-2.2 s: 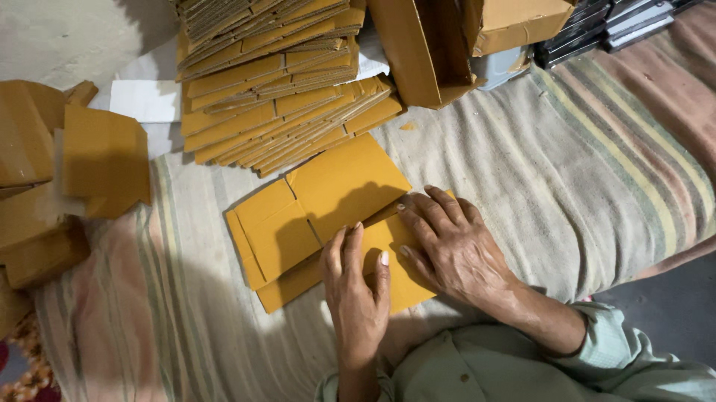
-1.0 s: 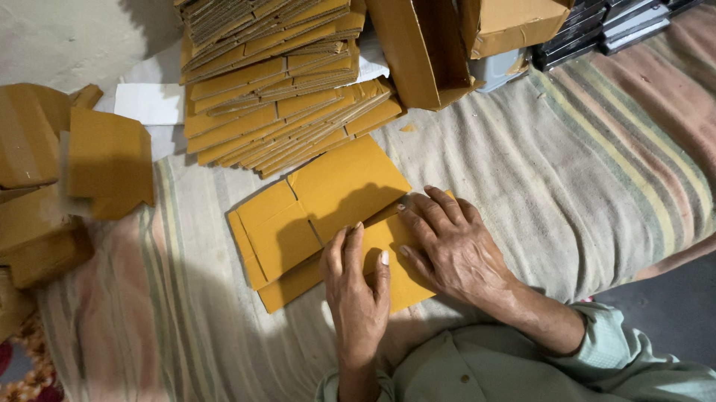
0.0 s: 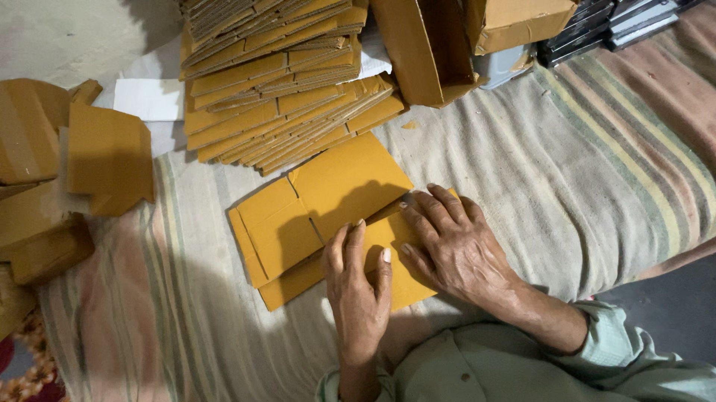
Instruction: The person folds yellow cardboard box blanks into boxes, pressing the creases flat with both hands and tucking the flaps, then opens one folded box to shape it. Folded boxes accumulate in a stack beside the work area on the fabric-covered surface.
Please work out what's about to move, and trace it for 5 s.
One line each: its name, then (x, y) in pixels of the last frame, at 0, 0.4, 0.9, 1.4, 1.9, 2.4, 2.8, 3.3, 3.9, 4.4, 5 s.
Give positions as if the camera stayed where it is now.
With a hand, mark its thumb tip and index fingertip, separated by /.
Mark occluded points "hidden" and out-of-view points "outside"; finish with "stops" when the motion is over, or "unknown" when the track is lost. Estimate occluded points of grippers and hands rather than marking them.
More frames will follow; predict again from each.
right hand: (406, 246)/(410, 204) (406, 248)/(411, 206) (406, 249)/(410, 205) (407, 250)/(411, 206) (405, 253)/(412, 209) (405, 254)/(409, 209) (402, 252)/(409, 208) (422, 243)/(408, 204) (411, 228)/(407, 197) (407, 229)/(414, 204) (416, 228)/(412, 201)

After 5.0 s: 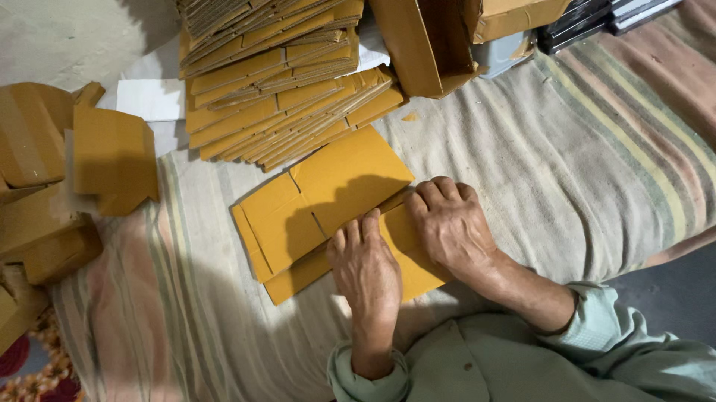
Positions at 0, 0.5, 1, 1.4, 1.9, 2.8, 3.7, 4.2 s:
left hand: (380, 232)/(373, 208) (381, 232)/(373, 208) (381, 235)/(372, 209) (381, 235)/(371, 207) (382, 234)/(369, 212) (379, 241)/(370, 208) (377, 240)/(372, 209) (395, 233)/(379, 205)
right hand: (418, 220)/(413, 192) (411, 226)/(411, 190) (416, 225)/(413, 191) (410, 224)/(410, 191) (407, 231)/(411, 193) (419, 225)/(409, 188) (422, 223)/(409, 189) (403, 230)/(399, 196)

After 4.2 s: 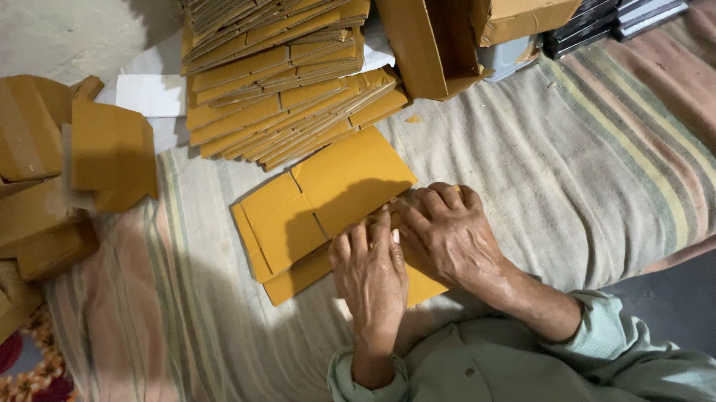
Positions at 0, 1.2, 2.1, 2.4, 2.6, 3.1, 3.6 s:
right hand: (405, 233)/(403, 199) (403, 234)/(408, 195) (422, 228)/(413, 191) (417, 225)/(412, 193) (410, 229)/(410, 194) stops

